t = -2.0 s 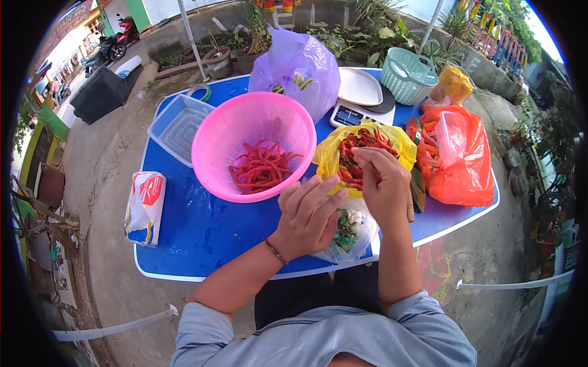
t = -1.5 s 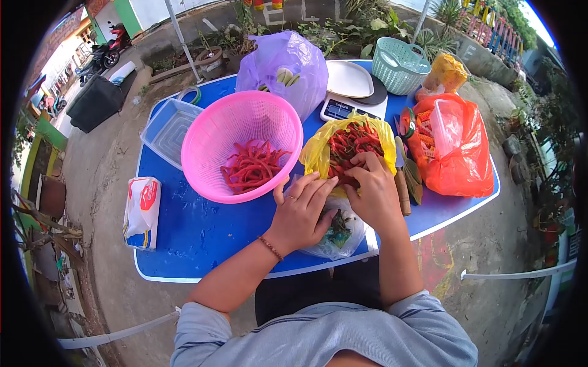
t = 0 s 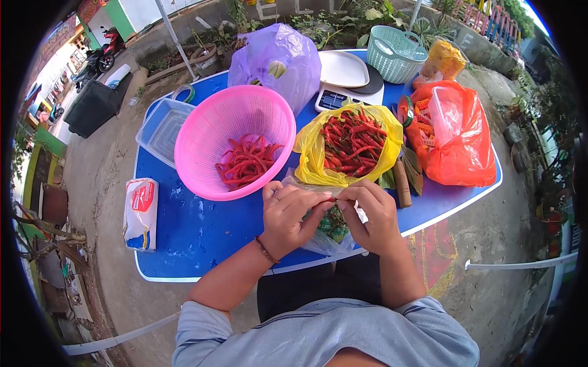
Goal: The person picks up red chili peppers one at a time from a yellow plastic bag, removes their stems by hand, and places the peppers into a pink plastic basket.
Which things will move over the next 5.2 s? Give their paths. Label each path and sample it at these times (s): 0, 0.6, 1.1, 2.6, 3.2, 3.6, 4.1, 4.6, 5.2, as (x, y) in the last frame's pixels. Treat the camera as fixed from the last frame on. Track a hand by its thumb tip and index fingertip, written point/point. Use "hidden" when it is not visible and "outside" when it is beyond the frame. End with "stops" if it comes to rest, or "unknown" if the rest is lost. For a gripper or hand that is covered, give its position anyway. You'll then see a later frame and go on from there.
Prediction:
red chili pepper: hidden hidden hidden hidden hidden hidden (349, 159) (340, 169) (321, 161)
left hand: (327, 204)/(327, 197) (323, 203)/(322, 195) (322, 204)/(324, 188) (325, 205)/(336, 178) (338, 208)/(319, 172) (345, 223)/(332, 175) (333, 210)/(328, 181) (326, 203)/(323, 173) (326, 203)/(320, 172)
right hand: (344, 200)/(344, 197) (343, 202)/(344, 198) (340, 209)/(337, 193) (358, 165)/(353, 158) (371, 183)/(365, 156) (380, 162)/(383, 138) (367, 155)/(373, 143) (350, 168)/(347, 157) (345, 178)/(334, 162)

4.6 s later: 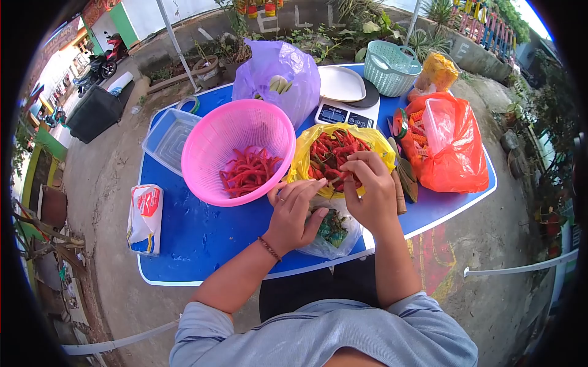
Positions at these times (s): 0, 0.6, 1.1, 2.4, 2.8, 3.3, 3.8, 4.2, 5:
red chili pepper: (338, 178) (320, 170) (319, 197) (327, 208) (318, 203) (330, 208) (341, 206) (329, 186) (268, 166)
left hand: (325, 209)/(323, 181) (325, 209)/(320, 180) (315, 201)/(321, 181) (321, 210)/(326, 203) (319, 208)/(317, 201) (325, 212)/(332, 200) (322, 208)/(327, 202) (323, 218)/(322, 207) (318, 211)/(302, 197)
right hand: (347, 177)/(344, 167) (343, 186)/(333, 171) (337, 201)/(330, 194) (337, 202)/(334, 207) (341, 218)/(340, 214) (339, 214)/(338, 203) (353, 210)/(355, 201) (354, 202)/(361, 195) (302, 174)/(294, 158)

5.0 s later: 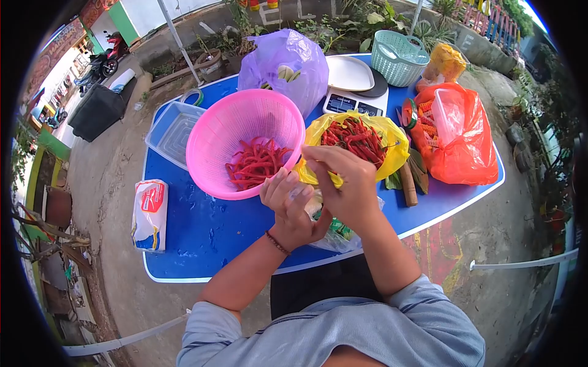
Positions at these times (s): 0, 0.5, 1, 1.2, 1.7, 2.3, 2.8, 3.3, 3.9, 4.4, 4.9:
red chili pepper: hidden (350, 160) (353, 174) (355, 176) (348, 184) (345, 196) hidden hidden (343, 200) (357, 175) (282, 140)
left hand: (330, 203)/(314, 188) (336, 202)/(339, 179) (342, 174)/(351, 156) (342, 182)/(352, 166) (344, 187)/(345, 182) (343, 197)/(342, 191) (342, 195)/(340, 194) (344, 200)/(340, 200) (348, 204)/(348, 180) (357, 221)/(354, 211) (348, 218)/(334, 202)
right hand: (314, 165)/(306, 148) (361, 162)/(358, 153) (361, 173)/(357, 166) (366, 177)/(364, 170) (353, 186)/(352, 188) (357, 192)/(351, 196) (357, 195)/(355, 192) (357, 192)/(351, 198) (362, 199)/(359, 185) (370, 183)/(372, 176) (308, 144)/(305, 129)

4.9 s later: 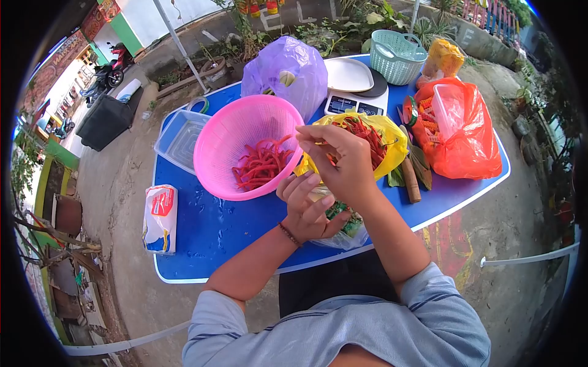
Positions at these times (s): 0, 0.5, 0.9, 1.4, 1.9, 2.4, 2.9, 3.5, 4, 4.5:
red chili pepper: hidden hidden hidden (351, 161) (357, 152) (362, 148) (354, 153) (344, 183) (346, 184) (351, 189)
left hand: (348, 214)/(333, 199) (336, 187)/(338, 165) (336, 184)/(340, 164) (338, 186)/(343, 167) (343, 188)/(340, 172) (345, 191)/(339, 172) (344, 190)/(337, 160) (340, 186)/(345, 171) (336, 188)/(344, 177) (345, 190)/(347, 184)
right hand: (307, 144)/(302, 130) (350, 165)/(349, 154) (363, 154)/(363, 151) (363, 156)/(365, 155) (366, 157)/(368, 154) (387, 154)/(389, 150) (375, 156)/(376, 150) (354, 183)/(351, 176) (357, 185)/(358, 178) (360, 182)/(354, 188)

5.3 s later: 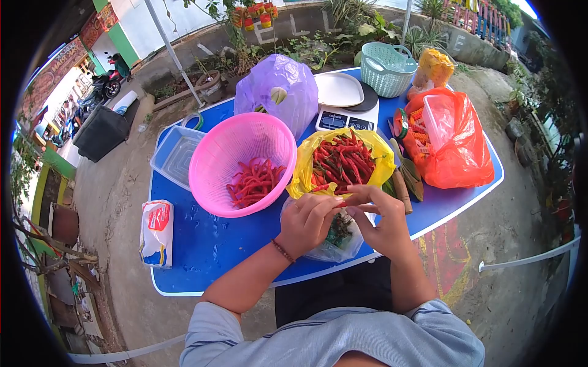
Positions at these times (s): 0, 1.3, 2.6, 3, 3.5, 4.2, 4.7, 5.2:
red chili pepper: hidden hidden (347, 182) (332, 193) (326, 197) (329, 203) (345, 216) (334, 188)
left hand: (338, 208)/(337, 199) (331, 209)/(313, 194) (328, 200)/(329, 182) (326, 198)/(326, 187) (328, 198)/(325, 194) (326, 205)/(326, 203) (342, 222)/(342, 214) (335, 217)/(330, 207)
right hand: (350, 209)/(348, 198) (301, 186)/(295, 177) (351, 179)/(352, 169) (338, 198)/(335, 183) (345, 196)/(347, 192) (350, 194)/(349, 202) (358, 217)/(360, 214) (343, 197)/(340, 193)

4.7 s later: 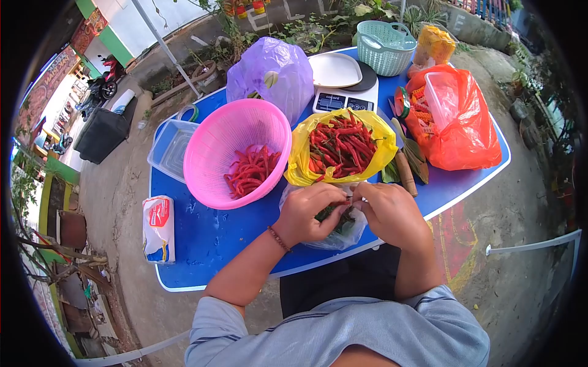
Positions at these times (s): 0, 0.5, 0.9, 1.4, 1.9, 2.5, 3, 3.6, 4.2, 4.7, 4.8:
red chili pepper: (345, 202) (332, 174) (260, 160) hidden hidden hidden hidden hidden hidden hidden hidden
red chili pepper piece: hidden (341, 222) (341, 222) (341, 222) (341, 217) (342, 190) (290, 157) hidden hidden hidden hidden
left hand: (342, 208)/(342, 200) (334, 204)/(328, 193) (325, 197)/(306, 190) (317, 194)/(306, 186) (321, 209)/(328, 202) (330, 198)/(334, 188) (327, 209)/(307, 202) (335, 211)/(312, 175) (319, 182)/(323, 163) (317, 180)/(313, 164) (319, 181)/(312, 166)
right hand: (360, 203)/(361, 199) (342, 183)/(338, 179) (277, 152)/(268, 147) (309, 158)/(299, 150) (346, 210)/(342, 205) (345, 193)/(346, 186) (293, 159)/(296, 149) (322, 142)/(318, 131) (339, 179)/(329, 172) (334, 171)/(330, 165) (333, 173)/(329, 166)

